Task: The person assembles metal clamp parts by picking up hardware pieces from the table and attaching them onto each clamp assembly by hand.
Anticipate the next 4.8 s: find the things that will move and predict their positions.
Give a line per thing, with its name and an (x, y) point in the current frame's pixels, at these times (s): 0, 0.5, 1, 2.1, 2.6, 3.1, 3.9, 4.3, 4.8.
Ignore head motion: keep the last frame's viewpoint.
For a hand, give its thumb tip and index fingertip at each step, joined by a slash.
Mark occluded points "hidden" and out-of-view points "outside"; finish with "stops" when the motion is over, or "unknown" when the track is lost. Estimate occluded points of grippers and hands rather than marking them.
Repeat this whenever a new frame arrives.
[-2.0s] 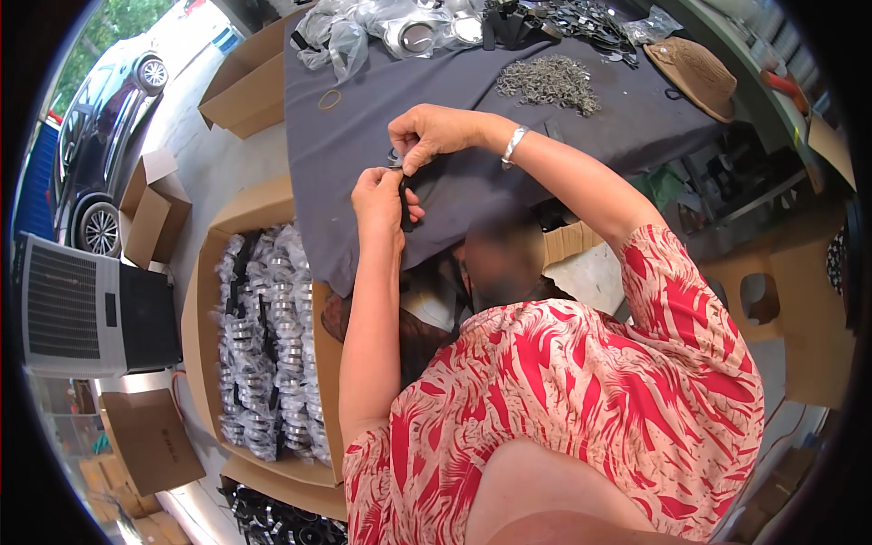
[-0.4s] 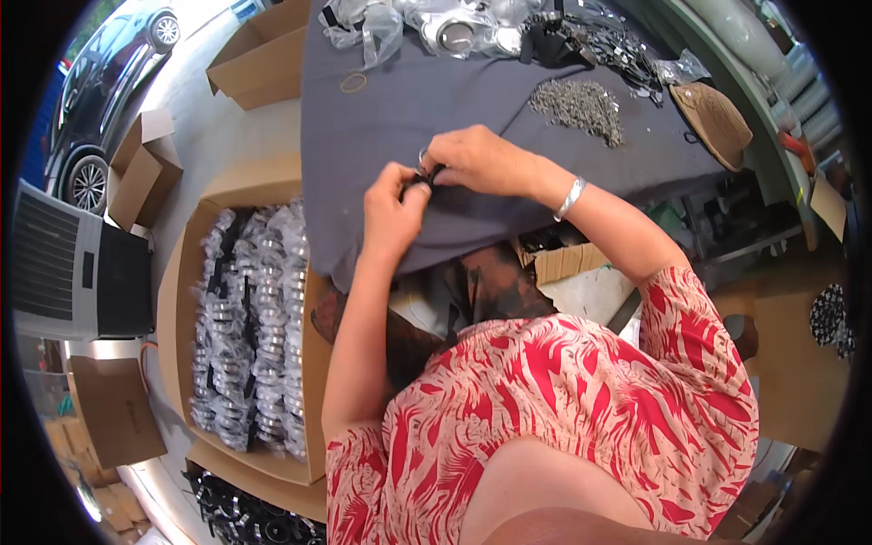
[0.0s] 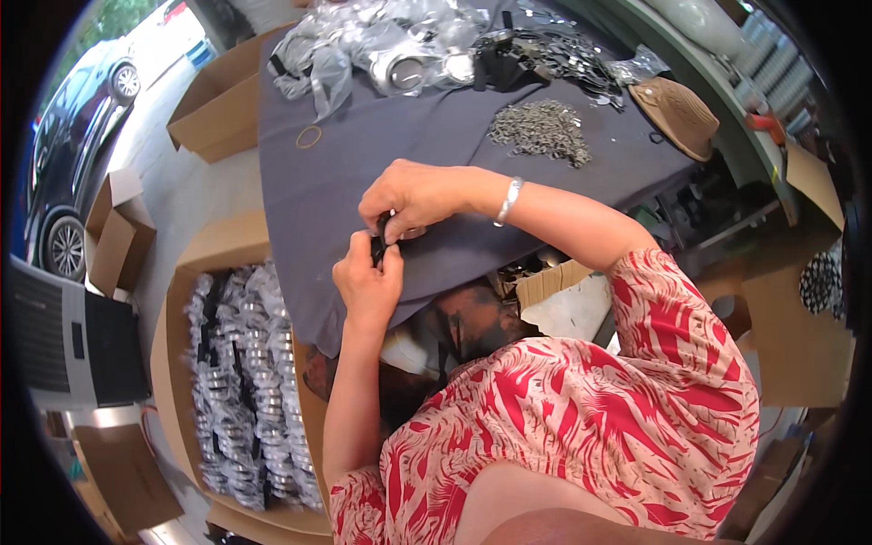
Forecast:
black and chrome ring assembly with lid and handle: (383, 234) (385, 193) (556, 27) hidden hidden hidden hidden (531, 53) (531, 53)
black and chrome clamp ring with handle: hidden hidden hidden hidden hidden outside (218, 368) (387, 205) (374, 213)
left hand: (389, 244)/(377, 244) (379, 219)/(369, 213) (430, 238)/(426, 224) (336, 275)/(334, 266) outside outside (205, 403)/(198, 385) (377, 220)/(359, 199) (386, 224)/(370, 202)
right hand: (393, 240)/(389, 228) (406, 224)/(406, 221) (526, 44)/(530, 43) (431, 206)/(419, 186) (448, 185)/(438, 167) (467, 136)/(457, 121) (466, 200)/(470, 185) (425, 232)/(426, 221) (392, 238)/(393, 234)

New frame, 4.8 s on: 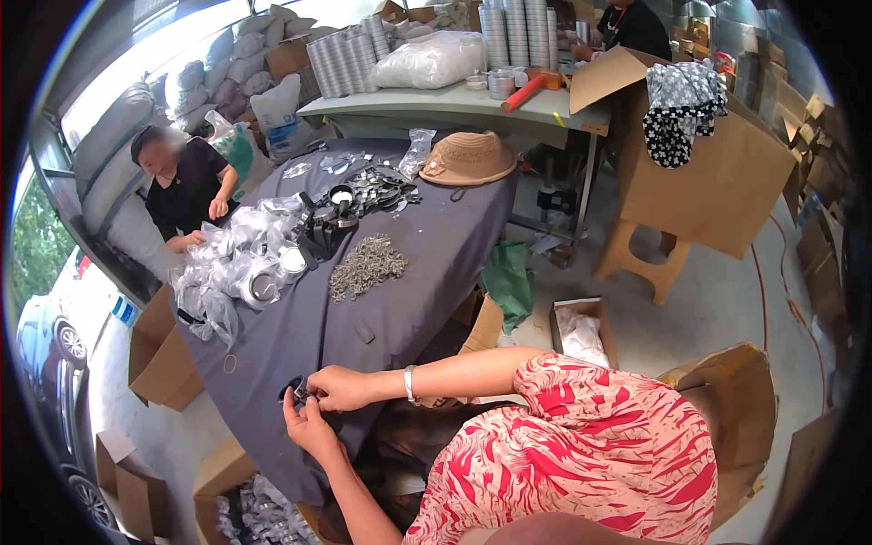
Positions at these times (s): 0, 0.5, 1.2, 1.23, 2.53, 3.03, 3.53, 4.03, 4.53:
round shiny metal lid: hidden hidden hidden hidden hidden hidden hidden (388, 209) (395, 189)
left hand: (309, 398)/(291, 387) (307, 402)/(289, 388) (314, 400)/(295, 386) (315, 396)/(295, 382) (322, 401)/(300, 387) (324, 409)/(302, 395) (325, 406)/(303, 393) (323, 403)/(302, 390) (324, 398)/(295, 386)
right hand: (319, 405)/(320, 402) (313, 403)/(308, 393) (540, 199)/outside (501, 211)/outside (362, 174)/(361, 159) (374, 212)/(365, 207) (392, 209)/(391, 210) (398, 213)/(391, 209) (387, 180)/(388, 183)

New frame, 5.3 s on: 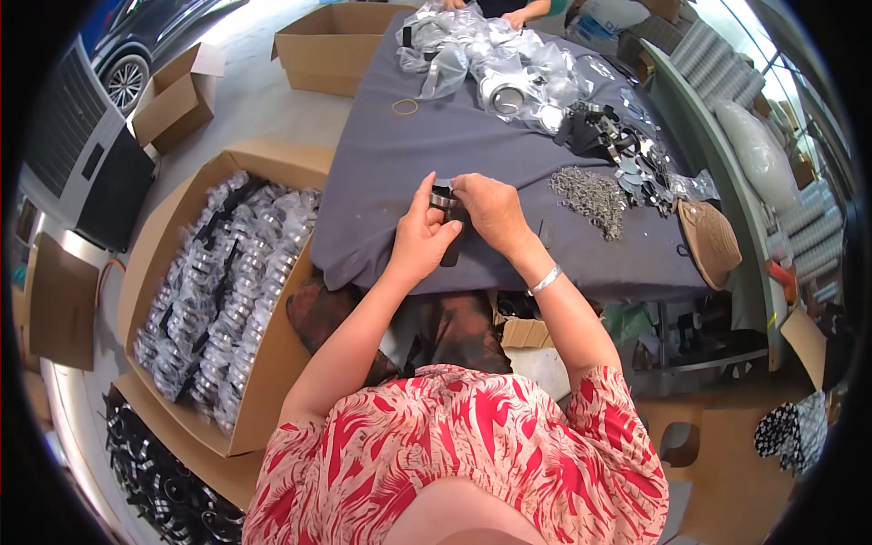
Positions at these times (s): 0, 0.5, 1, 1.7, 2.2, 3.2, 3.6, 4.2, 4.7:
left hand: (455, 226)/(429, 177) (454, 226)/(444, 192) (438, 208)/(441, 198) stops
right hand: (464, 191)/(466, 185) (463, 208)/(461, 199) (456, 211)/(456, 202) (557, 181)/(558, 176) (559, 177)/(560, 175) (566, 182)/(565, 182) (564, 198)/(564, 195) (561, 234)/(564, 232) (559, 232)/(565, 229)

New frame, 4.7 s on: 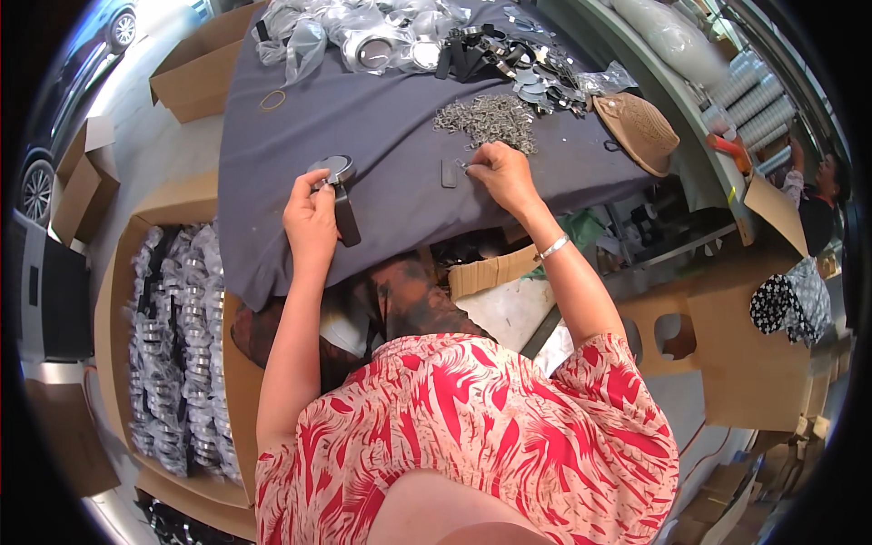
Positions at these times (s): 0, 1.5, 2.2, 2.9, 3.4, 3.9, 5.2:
right hand: (473, 168)/(477, 163) (349, 181)/(351, 178) (545, 130)/(543, 128) (510, 135)/(510, 133) (557, 119)/(560, 109) (554, 109)/(550, 110) (589, 128)/(590, 124)

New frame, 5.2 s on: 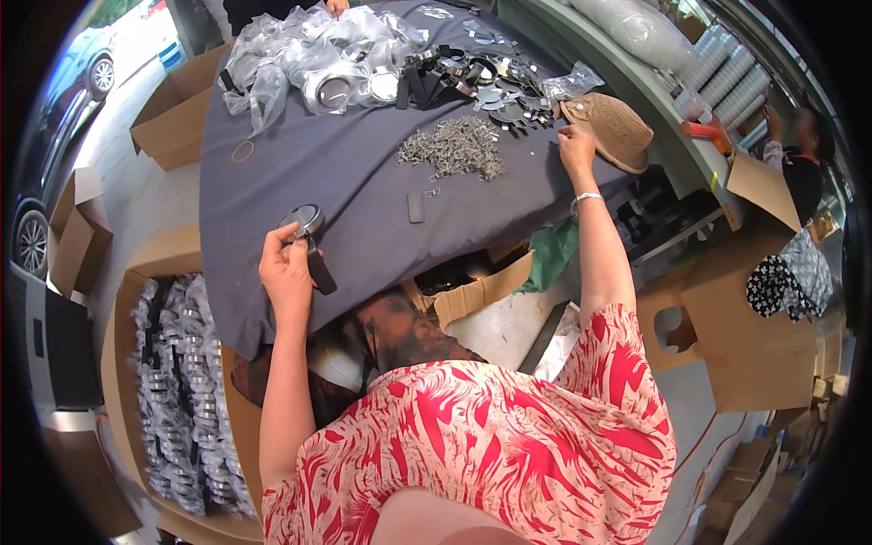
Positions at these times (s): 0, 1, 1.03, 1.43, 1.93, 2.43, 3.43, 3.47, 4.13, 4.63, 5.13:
small metal hinge pin: hidden hidden hidden hidden hidden hidden hidden hidden (494, 123) (333, 223) (316, 220)
right hand: (561, 133)/(561, 129) (525, 108)/(510, 100) (527, 107)/(511, 98) (529, 121)/(514, 113) (520, 144)/(510, 138) (471, 156)/(463, 145) (483, 136)/(483, 136) (483, 136)/(483, 136) (502, 126)/(501, 124) (339, 221)/(334, 218) (325, 219)/(319, 206)

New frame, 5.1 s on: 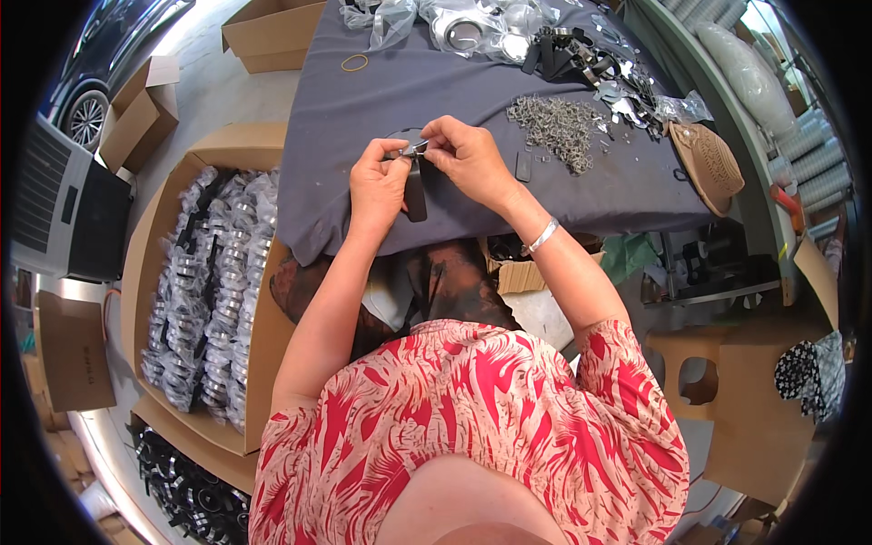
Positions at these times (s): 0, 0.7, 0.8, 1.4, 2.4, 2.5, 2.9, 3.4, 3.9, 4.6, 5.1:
black and chrome clamp ring with handle: (411, 153) (413, 153) (412, 152) (410, 153) (407, 156) (406, 155) (396, 156) (422, 148) (433, 175) (410, 173) (396, 175)
round shiny metal lid: (409, 139) (411, 139) (411, 138) (409, 139) (406, 147) (404, 147) (395, 149) (425, 139) (433, 165) hidden hidden
flat black rectangular handle cover: (523, 166) (523, 166) (523, 166) (523, 166) hidden hidden hidden (523, 149) (522, 164) (411, 172) (388, 174)
left hand: (405, 157)/(407, 149) (405, 156)/(407, 150) (404, 157)/(407, 150) (403, 158)/(406, 151) (405, 159)/(399, 157) (405, 161)/(400, 165) (395, 160)/(390, 163) (406, 148)/(399, 152) (409, 173)/(404, 178) (401, 178)/(395, 175) (400, 190)/(390, 178)
right hand: (431, 149)/(428, 134) (428, 146)/(427, 148) (426, 151)/(426, 153) (428, 151)/(433, 152) (420, 173)/(424, 151) (419, 172)/(424, 150) (406, 167)/(413, 147) (520, 162)/(519, 138) (518, 174)/(524, 155) (421, 181)/(412, 164) (407, 178)/(404, 163)

